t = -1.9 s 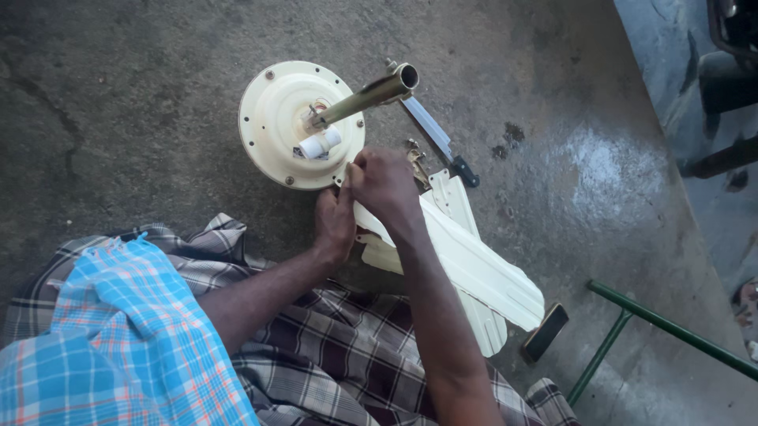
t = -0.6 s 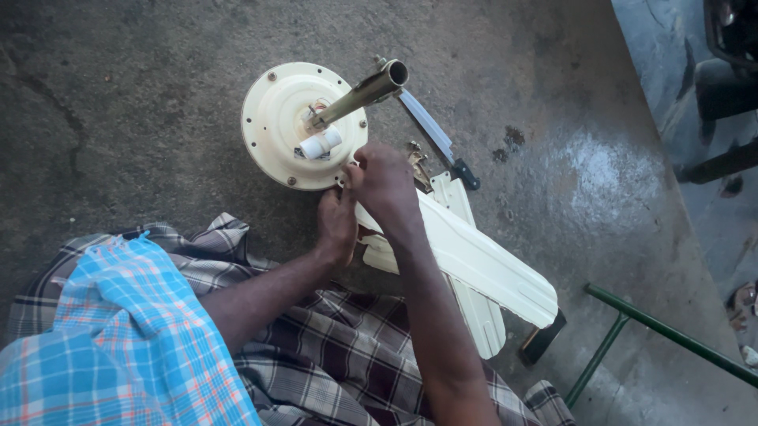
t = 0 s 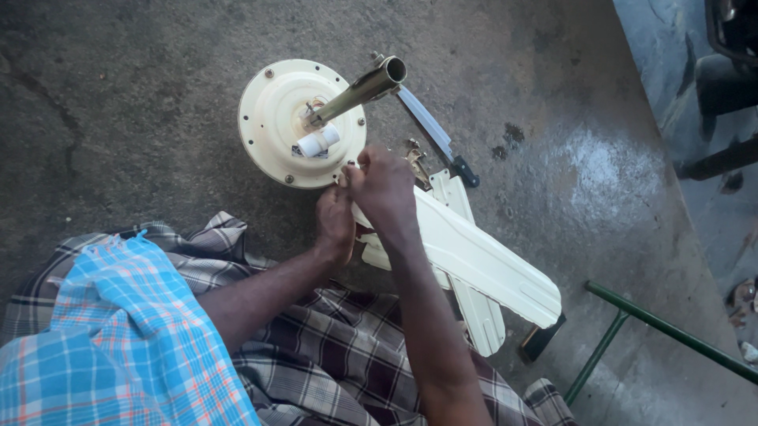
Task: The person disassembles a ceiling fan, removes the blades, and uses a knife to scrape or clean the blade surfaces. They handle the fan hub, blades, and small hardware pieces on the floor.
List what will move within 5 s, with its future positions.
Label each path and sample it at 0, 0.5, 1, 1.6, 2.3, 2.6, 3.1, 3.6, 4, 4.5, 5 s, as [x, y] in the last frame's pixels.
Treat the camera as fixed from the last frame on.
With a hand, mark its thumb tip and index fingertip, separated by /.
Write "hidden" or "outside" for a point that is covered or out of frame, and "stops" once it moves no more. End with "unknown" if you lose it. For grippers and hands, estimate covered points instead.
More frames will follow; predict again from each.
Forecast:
left hand: [340, 174]/[360, 186] [342, 175]/[361, 187] [340, 176]/[360, 186] [340, 173]/[359, 181] [340, 168]/[361, 183] [338, 177]/[357, 181] [335, 181]/[355, 184] [336, 175]/[355, 180] [334, 177]/[350, 179] [330, 177]/[346, 179] [326, 174]/[345, 177]
right hand: [347, 167]/[362, 163] [348, 164]/[360, 172] [345, 165]/[356, 165] [345, 162]/[351, 162] [342, 167]/[355, 173] [343, 172]/[350, 166] [347, 169]/[347, 166] [343, 175]/[364, 133] [343, 163]/[359, 123] stops

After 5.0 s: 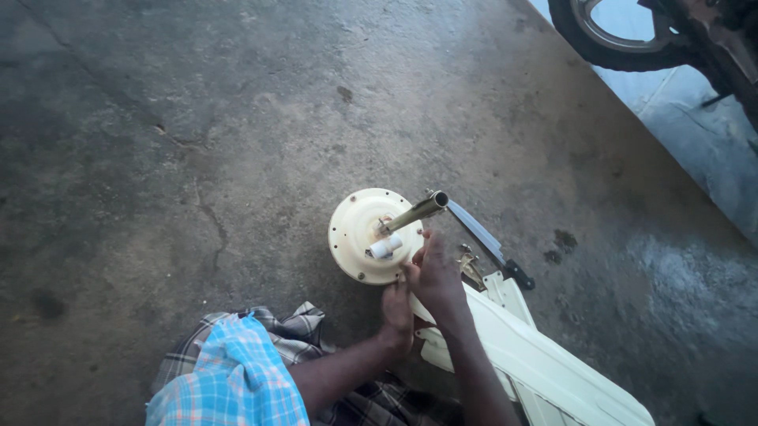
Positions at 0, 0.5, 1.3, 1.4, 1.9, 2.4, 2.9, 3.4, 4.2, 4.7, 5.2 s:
cream fan blade: [528, 353] [527, 353] [526, 359] [527, 357] [522, 353] [520, 351] [519, 350] [522, 351] [501, 361] [503, 363] [510, 374]
small metal screw: hidden hidden hidden [414, 265] [417, 264] [417, 262] [416, 262] hidden hidden [445, 253] [445, 253]
left hand: [400, 276]/[416, 279] [400, 274]/[418, 279] [399, 278]/[412, 280] [401, 278]/[412, 277] [401, 270]/[420, 278] [400, 270]/[419, 275] [402, 276]/[417, 282] [401, 276]/[414, 280] [417, 297]/[424, 284] [416, 294]/[424, 285] [416, 285]/[426, 280]
right hand: [407, 266]/[424, 235] [407, 266]/[431, 233] [409, 268]/[423, 237] [412, 269]/[426, 234] [409, 266]/[432, 235] [409, 266]/[430, 237] [410, 268]/[427, 237] [416, 260]/[426, 232] [444, 249]/[442, 239] [447, 254]/[449, 243] [450, 366]/[469, 278]

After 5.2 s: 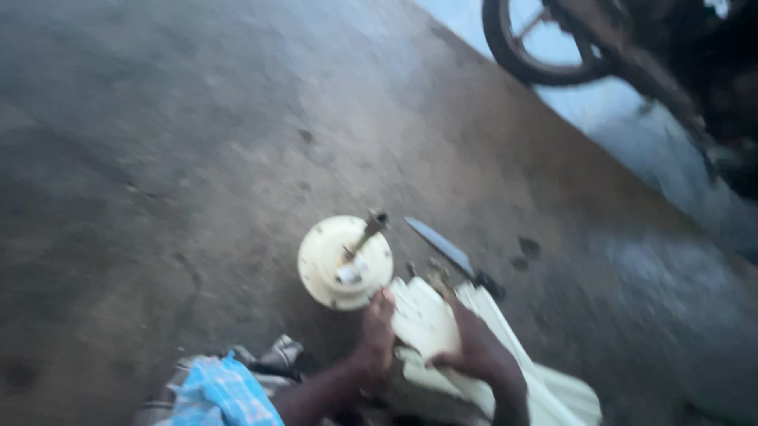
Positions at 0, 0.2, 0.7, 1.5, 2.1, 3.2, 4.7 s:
cream fan blade: [486, 369] [487, 371] [495, 370] [501, 370] [495, 366] [502, 367] [502, 370]
left hand: [391, 295]/[401, 289] [385, 291]/[395, 289] [390, 293]/[409, 295] [411, 316]/[421, 322] [414, 322]/[419, 327] [410, 335]/[415, 340] [410, 315]/[398, 317]
right hand: [427, 368]/[438, 282] [430, 381]/[448, 297] [443, 376]/[453, 302] [463, 390]/[462, 314] [463, 386]/[460, 314] [464, 388]/[472, 314] [470, 380]/[478, 311]

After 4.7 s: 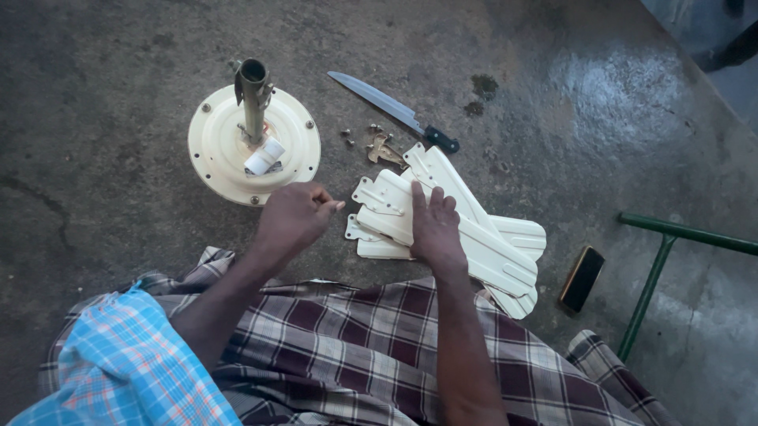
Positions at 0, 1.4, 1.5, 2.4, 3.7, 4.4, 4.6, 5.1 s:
left hand: [341, 204]/[329, 209] [314, 182]/[307, 183] [312, 181]/[304, 182] [289, 164]/[278, 169] [285, 167]/[251, 116] [259, 147]/[243, 121] [266, 145]/[249, 122] [271, 119]/[226, 67]
right hand: [417, 250]/[418, 181] [389, 225]/[403, 173] [387, 223]/[401, 175] stops

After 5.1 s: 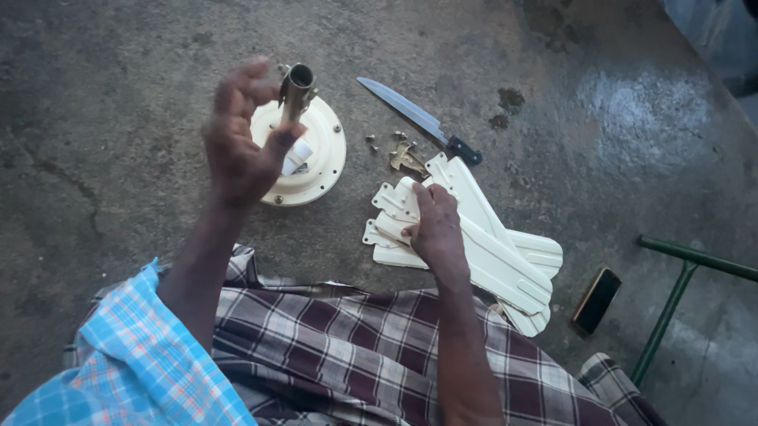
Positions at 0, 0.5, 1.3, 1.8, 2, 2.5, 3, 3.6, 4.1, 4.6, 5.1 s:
small metal nut: hidden hidden hidden [307, 99] [307, 99] [307, 99] [328, 113] [327, 112] stops
left hand: [304, 117]/[267, 65] [327, 112]/[300, 70] [297, 114]/[320, 93] [252, 107]/[301, 108] [251, 104]/[299, 115] [278, 119]/[312, 119] [275, 119]/[306, 109] [272, 118]/[304, 109] [268, 117]/[303, 111] [272, 114]/[302, 108] [268, 114]/[298, 106]
right hand: [405, 231]/[416, 185] [406, 230]/[417, 184] [405, 229]/[417, 183] [405, 228]/[416, 181] [406, 227]/[417, 181] [373, 154]/[371, 145] [339, 109]/[327, 115] [335, 107]/[325, 112] [332, 117]/[326, 106] [329, 117]/[324, 109] [325, 112]/[322, 109]

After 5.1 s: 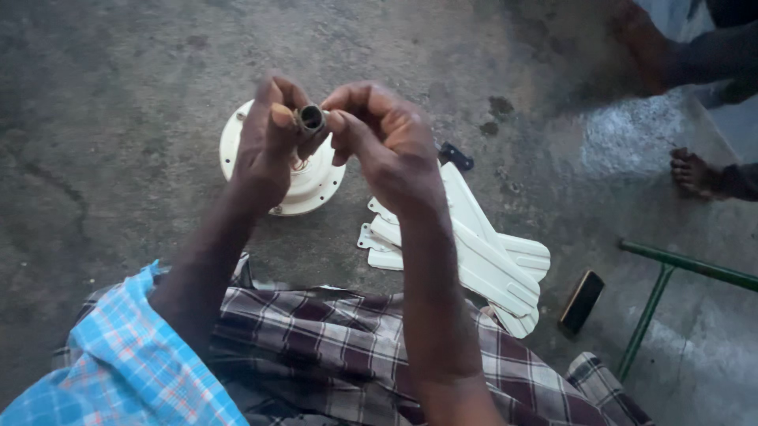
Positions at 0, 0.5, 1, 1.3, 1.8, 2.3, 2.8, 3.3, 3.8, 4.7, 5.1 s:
fan motor hub with downrod: [283, 155] [277, 157] [277, 156] [277, 158] [272, 153] [266, 159] [271, 159] [274, 158] [273, 158] [290, 157] [289, 159]
right hand: [330, 117]/[326, 114] [329, 116]/[323, 117] [334, 112]/[326, 123] [332, 123]/[326, 114] [335, 120]/[327, 112] [333, 121]/[326, 114] [336, 124]/[335, 105] [343, 118]/[342, 88] [338, 114]/[335, 87] [340, 113]/[330, 103] [339, 123]/[336, 100]

